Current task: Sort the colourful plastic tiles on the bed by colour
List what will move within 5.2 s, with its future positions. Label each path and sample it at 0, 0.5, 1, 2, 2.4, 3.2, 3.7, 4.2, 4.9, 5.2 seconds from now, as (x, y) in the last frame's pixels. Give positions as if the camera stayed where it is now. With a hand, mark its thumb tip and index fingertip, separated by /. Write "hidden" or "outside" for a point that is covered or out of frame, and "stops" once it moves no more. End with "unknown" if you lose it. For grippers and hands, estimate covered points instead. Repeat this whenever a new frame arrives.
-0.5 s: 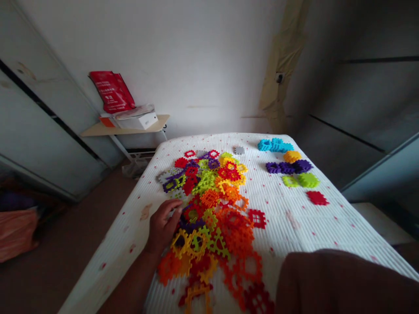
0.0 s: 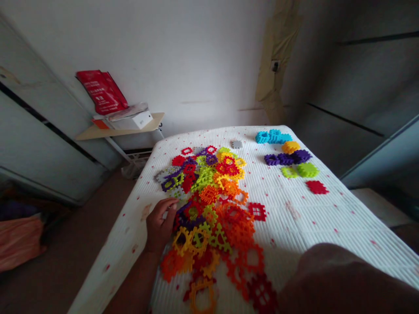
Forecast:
solid grey tile: (160, 176) (160, 176) (161, 172) (188, 179) (196, 180) (226, 146) (235, 143) stops
left hand: (175, 206)/(178, 202) (155, 181)/(154, 176) (166, 177)/(162, 171) (184, 176)/(181, 175) (192, 180)/(188, 182) (191, 182)/(188, 184) (192, 182)/(189, 185) (191, 182)/(189, 185) (189, 182)/(188, 183) (188, 182)/(186, 183)

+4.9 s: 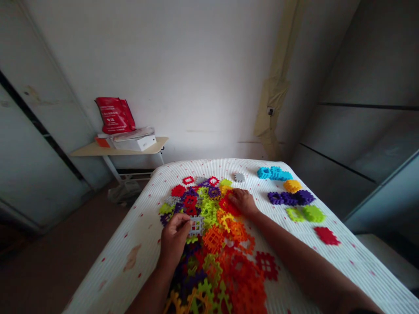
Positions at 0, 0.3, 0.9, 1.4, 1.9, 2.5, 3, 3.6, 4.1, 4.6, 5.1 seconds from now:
grey window tile: (196, 226) (195, 226) (193, 229) (197, 225) (201, 224) (212, 232) (235, 191) (239, 190) stops
left hand: (192, 221)/(190, 221) (191, 221)/(188, 220) (190, 221)/(187, 216) (192, 221)/(192, 214) (193, 225)/(195, 226) (203, 233)/(209, 232) (196, 227)/(201, 218) (195, 227)/(200, 219) (155, 214)/(156, 210) (161, 209)/(160, 204) unknown
right hand: (231, 197)/(233, 192) (221, 199)/(222, 193) (218, 202)/(220, 194) (204, 226)/(201, 225) (207, 231)/(206, 227) (214, 243)/(209, 229) (237, 199)/(232, 188) (243, 194)/(240, 190) (244, 193)/(240, 190) (255, 203)/(252, 199) (254, 205)/(251, 202)

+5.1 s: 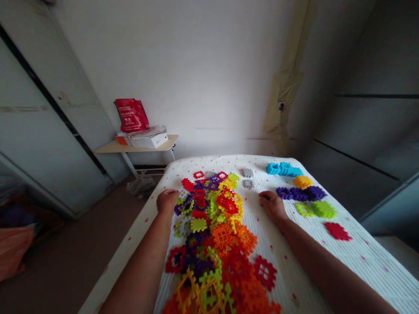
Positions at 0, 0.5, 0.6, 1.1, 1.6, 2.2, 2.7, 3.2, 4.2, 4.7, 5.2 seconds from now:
grey window tile: hidden (189, 201) (190, 203) (194, 202) (216, 213) (244, 183) (249, 183) stops
solid red tile: (188, 184) (188, 184) (188, 184) (188, 184) (188, 184) (188, 184) (188, 184) (188, 184) (199, 209) (197, 211) (201, 210)
right hand: (262, 199)/(259, 196) (262, 199)/(258, 197) (262, 199)/(258, 197) (260, 199)/(256, 198) (220, 227)/(213, 207) (244, 191)/(241, 179) (251, 187)/(247, 181) (251, 187)/(248, 185) (259, 200)/(255, 197) (258, 200)/(257, 203) (258, 203)/(254, 198)

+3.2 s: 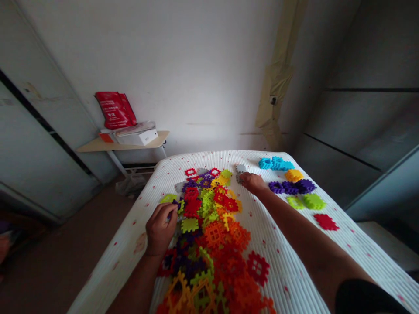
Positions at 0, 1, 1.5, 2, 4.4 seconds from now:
solid red tile: (192, 208) (191, 209) (192, 210) (198, 210) (331, 221)
left hand: (175, 210)/(179, 208) (188, 212)/(187, 203) stops
right hand: (244, 183)/(241, 180) (252, 195)/(248, 193) (251, 195)/(250, 198) (251, 199)/(247, 194) (333, 228)/(316, 214)

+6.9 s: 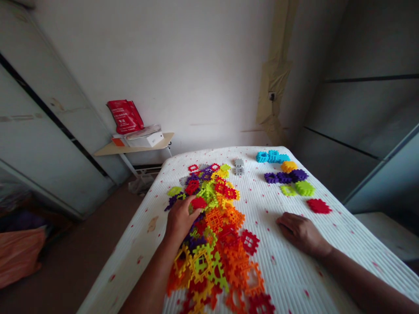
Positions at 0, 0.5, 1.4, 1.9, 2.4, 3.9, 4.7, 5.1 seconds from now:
solid red tile: (198, 203) (217, 212) (278, 197) (319, 202) stops
left hand: (198, 208)/(195, 197) (215, 219)/(213, 205) unknown
right hand: (282, 224)/(278, 227) (242, 232)/(236, 208) (287, 206)/(275, 189) (327, 209)/(313, 194) (324, 209)/(311, 196) (265, 213)/(262, 214) stops

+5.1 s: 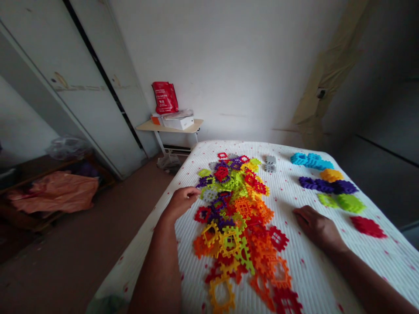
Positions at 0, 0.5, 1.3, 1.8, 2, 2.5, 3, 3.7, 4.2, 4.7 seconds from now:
red window tile: (259, 187) (259, 187) (259, 187) (259, 187) (259, 187) (265, 185) (295, 218) (307, 216) (352, 221) (344, 220)
left hand: (198, 195)/(202, 193) (202, 210)/(205, 207) (202, 224)/(207, 208) (203, 223)/(206, 209) (203, 223)/(205, 207) (196, 205)/(194, 198) (242, 181)/(250, 177) (245, 182)/(255, 180) (247, 181)/(258, 176) (243, 178)/(253, 169)
right hand: (298, 216)/(292, 214) (298, 216)/(293, 214) (298, 215)/(293, 215) (298, 213)/(292, 213) (277, 200)/(273, 194) (269, 189)/(266, 190) (296, 218)/(293, 208) (309, 224)/(302, 208) (353, 227)/(342, 210) (342, 226)/(336, 210)

